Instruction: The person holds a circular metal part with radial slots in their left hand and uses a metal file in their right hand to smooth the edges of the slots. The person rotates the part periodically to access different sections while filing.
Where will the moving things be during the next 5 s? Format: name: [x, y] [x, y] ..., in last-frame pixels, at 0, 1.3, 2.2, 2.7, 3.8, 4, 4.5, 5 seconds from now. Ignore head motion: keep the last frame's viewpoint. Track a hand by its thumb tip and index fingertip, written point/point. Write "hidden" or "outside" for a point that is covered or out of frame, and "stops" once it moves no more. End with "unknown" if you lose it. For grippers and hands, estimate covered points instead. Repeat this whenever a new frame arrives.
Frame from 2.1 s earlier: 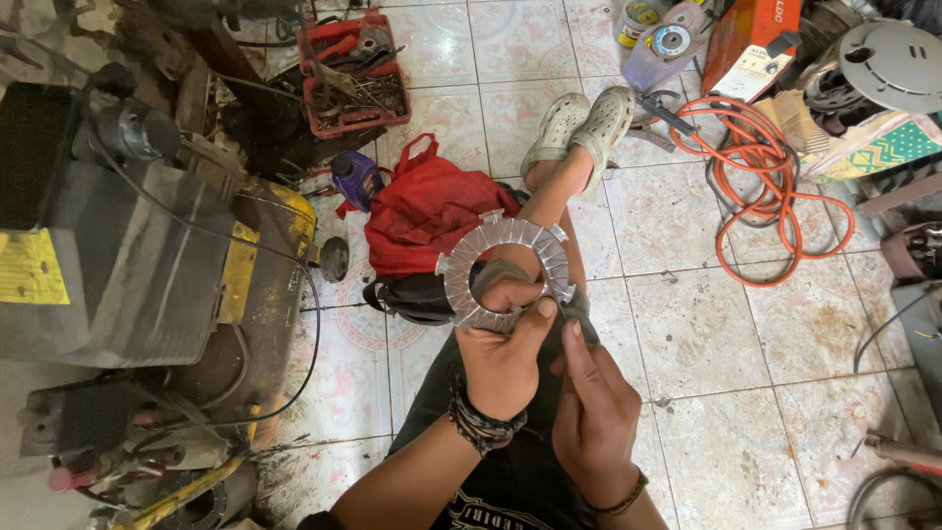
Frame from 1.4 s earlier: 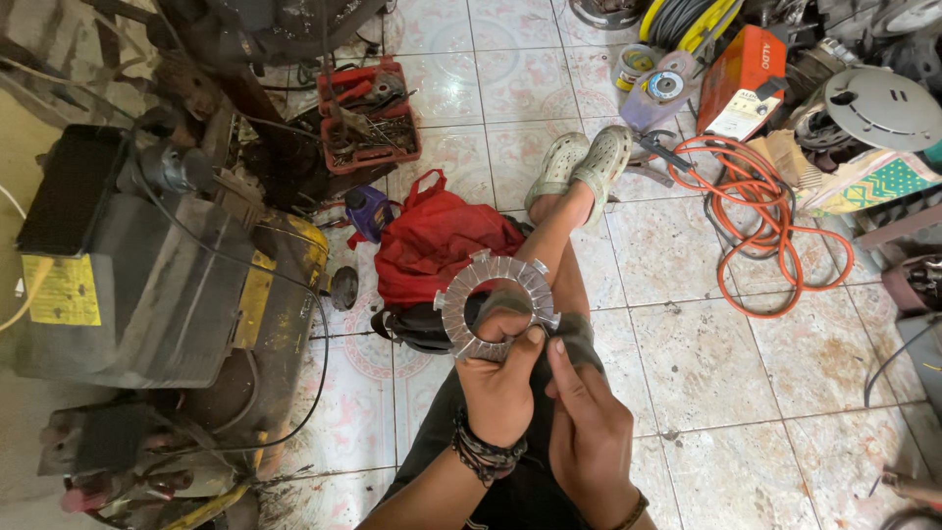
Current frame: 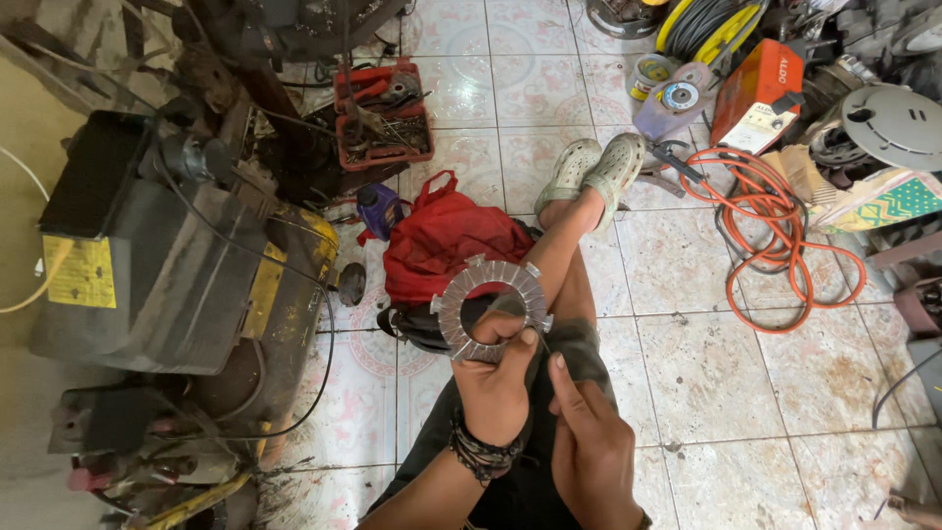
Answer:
slotted metal clutch ring: [493, 309] [507, 322] [479, 306] [497, 308] [514, 304] [500, 307] [510, 311] [501, 302]
thin metal file: [543, 340] [549, 334] [537, 343] [549, 340] [577, 329] [564, 339] [560, 346] [553, 340]
left hand: [531, 338]/[529, 347] [542, 348]/[541, 359] [517, 334]/[514, 337] [534, 335]/[531, 344] [538, 330]/[543, 349] [544, 342]/[534, 339] [547, 344]/[545, 354] [541, 334]/[536, 341]
right hand: [571, 411]/[558, 369] [572, 401]/[560, 357] [568, 415]/[553, 372] [576, 410]/[562, 368] [594, 414]/[590, 370] [583, 415]/[579, 374] [580, 416]/[573, 374] [574, 412]/[567, 369]

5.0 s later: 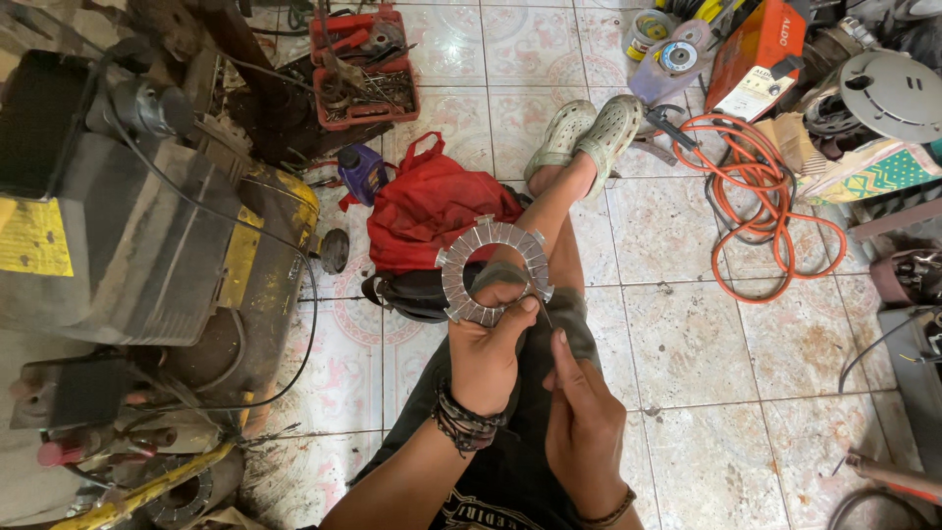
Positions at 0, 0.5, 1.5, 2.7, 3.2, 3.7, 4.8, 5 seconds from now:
slotted metal clutch ring: [493, 274] [491, 275] [499, 287] [484, 277] [486, 282] [489, 288] [509, 306] [498, 299]
left hand: [535, 308]/[529, 314] [531, 307]/[528, 325] [537, 318]/[535, 331] [515, 308]/[525, 329] [532, 313]/[528, 325] [533, 321]/[531, 324] [549, 339]/[550, 339] [541, 331]/[540, 335]

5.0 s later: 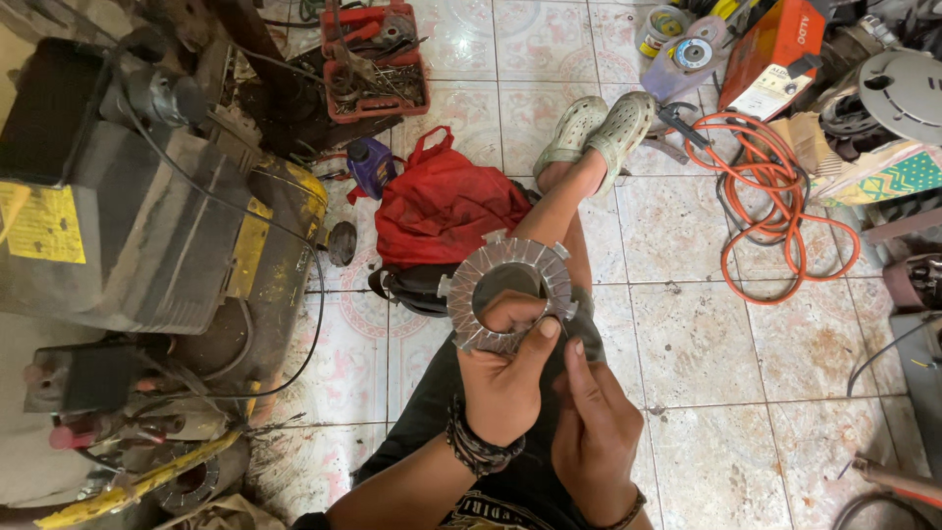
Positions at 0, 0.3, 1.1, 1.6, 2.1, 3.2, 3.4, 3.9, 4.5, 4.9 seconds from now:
thin metal file: [562, 324] [565, 324] [596, 298] [587, 296] [563, 304] [559, 315] [559, 316] [544, 303] [554, 317] [557, 316]
left hand: [552, 327]/[551, 331] [557, 332]/[555, 333] [553, 322]/[560, 334] [533, 310]/[544, 328] [543, 319]/[554, 339] [551, 330]/[548, 333] [557, 333]/[553, 334] [544, 327]/[534, 331] [549, 335]/[543, 338] [541, 327]/[547, 331]
right hand: [578, 390]/[573, 353] [582, 391]/[577, 353] [595, 388]/[614, 344] [589, 392]/[603, 349] [585, 388]/[583, 346] [573, 386]/[571, 347] [578, 388]/[572, 349] [565, 384]/[561, 342] [570, 386]/[568, 348] [578, 388]/[573, 349]

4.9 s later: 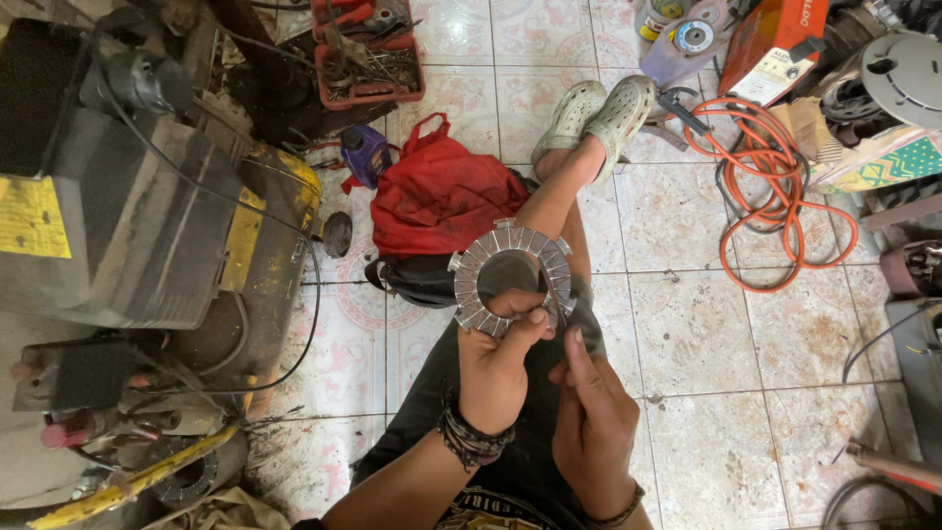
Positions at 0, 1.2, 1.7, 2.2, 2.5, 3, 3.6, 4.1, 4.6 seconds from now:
thin metal file: [559, 309] [565, 289] [553, 319] [555, 311] [557, 312] [550, 314] [552, 312] [553, 312] [560, 312]
right hand: [581, 382]/[576, 343] [575, 377]/[580, 332] [567, 388]/[567, 345] [570, 381]/[567, 338] [570, 379]/[570, 337] [566, 384]/[564, 338] [560, 381]/[565, 338] [562, 379]/[563, 339] [569, 381]/[574, 340]

